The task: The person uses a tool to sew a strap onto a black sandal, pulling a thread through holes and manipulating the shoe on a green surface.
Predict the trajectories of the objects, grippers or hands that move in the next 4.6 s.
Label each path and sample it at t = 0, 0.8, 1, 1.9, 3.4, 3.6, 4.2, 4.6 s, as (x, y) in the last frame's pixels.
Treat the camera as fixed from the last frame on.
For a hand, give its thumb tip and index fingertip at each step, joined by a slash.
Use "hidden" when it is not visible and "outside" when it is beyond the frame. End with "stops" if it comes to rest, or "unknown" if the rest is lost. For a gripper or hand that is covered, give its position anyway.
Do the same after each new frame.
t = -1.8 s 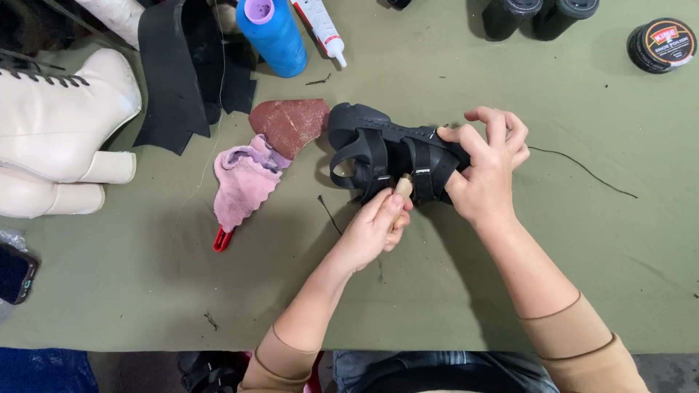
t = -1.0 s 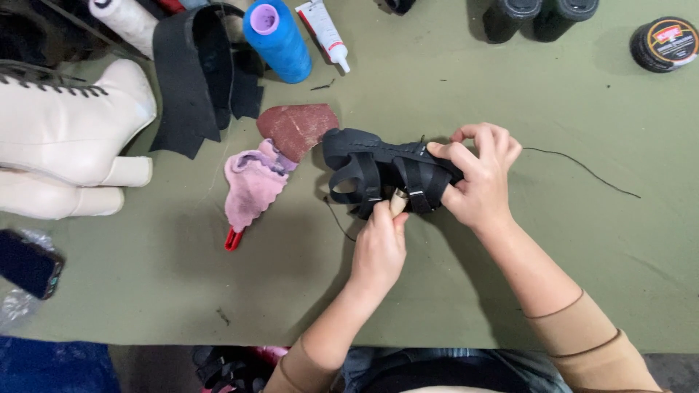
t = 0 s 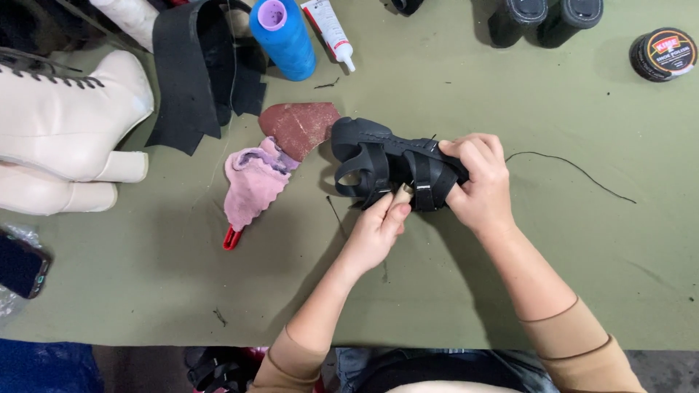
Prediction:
black strapped sandal: (400, 164) (394, 171) (394, 172) (401, 180) (389, 183) (389, 181) (394, 172) (402, 166)
wooden-handled awl: (402, 198) (398, 204) (406, 208) (409, 210) (402, 216) (397, 210) (394, 204) (403, 200)
left hand: (406, 202)/(403, 220) (407, 214)/(394, 225) (403, 210)/(413, 227) (415, 222)/(406, 234) (388, 219)/(402, 237) (397, 219)/(399, 232) (398, 212)/(394, 226) (415, 212)/(394, 219)
right hand: (438, 165)/(443, 152) (431, 165)/(436, 150) (430, 166)/(435, 149) (434, 169)/(442, 149) (421, 164)/(526, 98) (423, 166)/(527, 103) (425, 156)/(497, 120) (447, 165)/(463, 155)

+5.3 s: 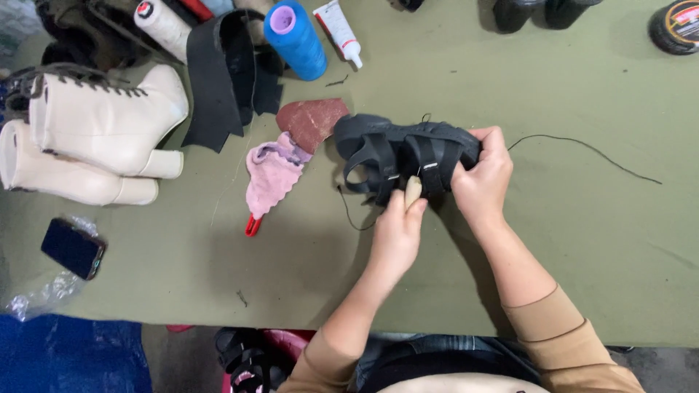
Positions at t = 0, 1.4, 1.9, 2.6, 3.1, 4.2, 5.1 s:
black strapped sandal: (407, 155) (399, 157) (394, 166) (396, 155) (392, 150) (402, 139) (397, 158)
wooden-handled awl: (413, 190) (408, 194) (409, 207) (402, 187) (398, 186) (398, 235) (398, 245)
long black thread: (535, 135) (535, 135) (535, 135) (506, 141) (503, 139) (488, 136) (488, 136)
left hand: (423, 201)/(410, 208) (395, 198)/(410, 217) (399, 195)/(428, 210) (403, 185)/(410, 203) (407, 188)/(395, 199) (404, 242)/(392, 233) (398, 254)/(382, 249)
right hand: (450, 149)/(464, 138) (443, 145)/(456, 138) (435, 156)/(450, 140) (435, 143)/(456, 137) (431, 141)/(451, 138) (448, 138)/(464, 136) (469, 131)/(467, 121)

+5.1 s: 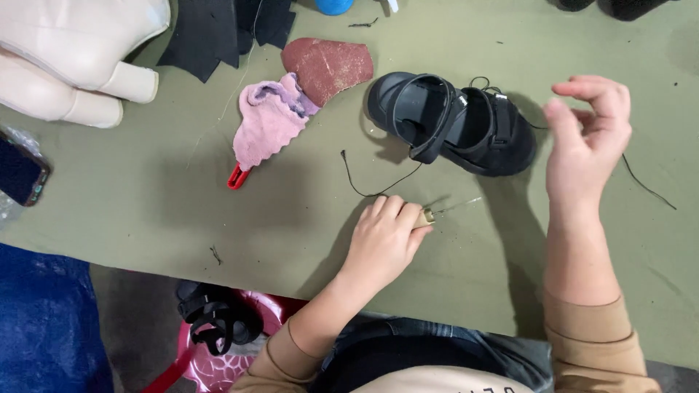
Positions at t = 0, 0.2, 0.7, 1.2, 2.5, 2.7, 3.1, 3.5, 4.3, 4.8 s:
black strapped sandal: (453, 123) (453, 123) (453, 127) (458, 122) (455, 131) (447, 134) (449, 137) (450, 141) (458, 146) (463, 154)
wooden-handled awl: (424, 218) (432, 223) (409, 241) stops
long black thread: (537, 127) (537, 127) (537, 127) (588, 104) (588, 114) (578, 117) (575, 124) (579, 129) (581, 139) (578, 148)
left hand: (428, 228)/(412, 221) (431, 235)/(417, 225) (459, 117)/(456, 117) (480, 106)/(469, 116) (450, 110)/(457, 115) (440, 120)/(449, 118) (435, 123)/(444, 123) (436, 125)/(443, 127) (453, 124)/(452, 128) (450, 122)/(440, 121)
right hand: (553, 107)/(557, 95) (486, 129)/(528, 85) (493, 134)/(529, 96) (487, 133)/(532, 93) (483, 142)/(539, 96) (483, 142)/(539, 97) (484, 143)/(540, 99) (485, 146)/(542, 101) (508, 152)/(557, 111) (513, 157)/(563, 119)

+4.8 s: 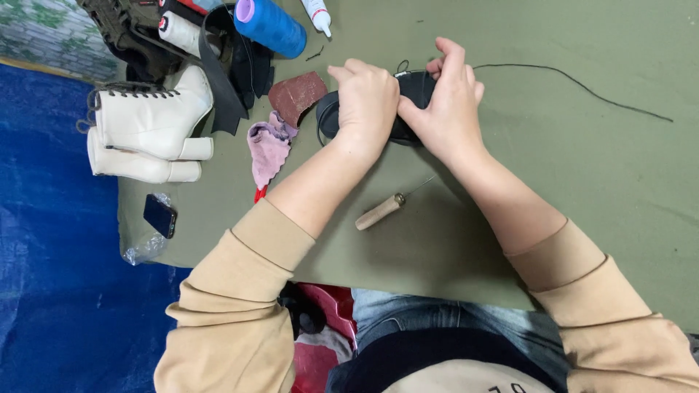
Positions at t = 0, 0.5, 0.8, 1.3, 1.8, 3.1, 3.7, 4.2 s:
black strapped sandal: (391, 109) (388, 113) (383, 116) (366, 115) (347, 120) (360, 124) (341, 132) (328, 138)
wooden-handled awl: (392, 204) (392, 204) (392, 204) (392, 204) (392, 204) (296, 172) (303, 176) (303, 176)
long black thread: (489, 64) (495, 68) (492, 69) (455, 76) (427, 113) stops
left hand: (370, 86)/(365, 88) (371, 106)/(371, 119) (377, 102)/(375, 115) (212, 67)/(206, 81) (344, 243)/(341, 204) (291, 166)/(252, 140) (299, 159)/(293, 148) (292, 168)/(293, 143)
right hand: (395, 95)/(436, 45) (395, 106)/(439, 49) (392, 103)/(439, 47) (382, 103)/(426, 55) (361, 109)/(401, 61) (387, 142)/(412, 74) (374, 161)/(365, 77) (375, 119)/(368, 83)

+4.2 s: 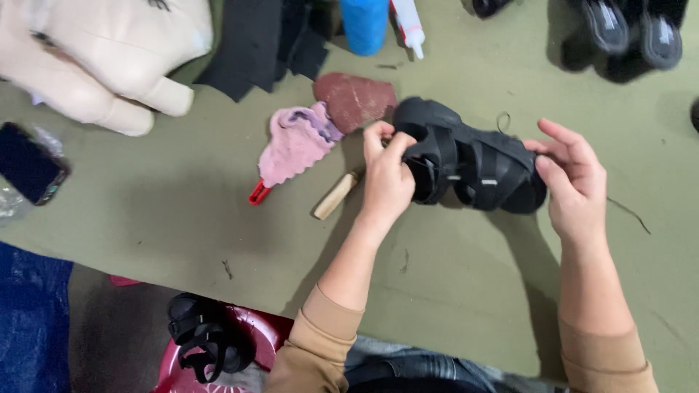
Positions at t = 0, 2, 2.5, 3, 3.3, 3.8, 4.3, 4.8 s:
black strapped sandal: (467, 156) (487, 162) (495, 163) (489, 160) (462, 150) (456, 142) (465, 142) (467, 159)
long black thread: (614, 203) hidden hidden (591, 170) (591, 170) (575, 154) (590, 153) (591, 152)
left hand: (393, 168)/(413, 144) (478, 114)/(464, 126) (478, 106)/(465, 128) (477, 104)/(465, 123) (439, 169)/(460, 160) (450, 167)/(447, 166) (467, 183)/(475, 183) (461, 207)/(449, 214)

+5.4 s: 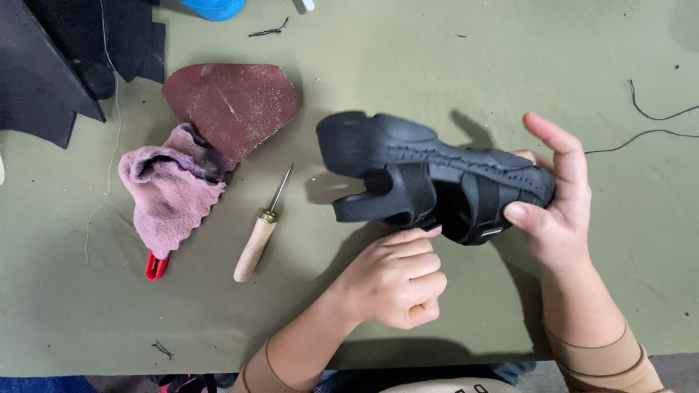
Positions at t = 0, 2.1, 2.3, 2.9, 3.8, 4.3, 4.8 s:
black strapped sandal: (435, 180) (514, 127) (514, 127) (491, 151) (479, 149) (482, 150) (471, 173)
long black thread: (601, 151) (425, 136) (425, 139) (392, 165) (413, 185) (414, 204) (554, 151)
left hand: (424, 280)/(415, 291) (254, 177)/(271, 188) (257, 180)/(272, 198) (239, 197)/(256, 216) (262, 179)/(274, 201) (276, 197)/(300, 210) (273, 274)/(290, 270)
right hand: (512, 208)/(531, 123) outside/(687, 170) (547, 214)/(623, 138) (570, 175)/(574, 150) (565, 166)/(560, 141) (570, 166)/(565, 142) (538, 203)/(538, 162)

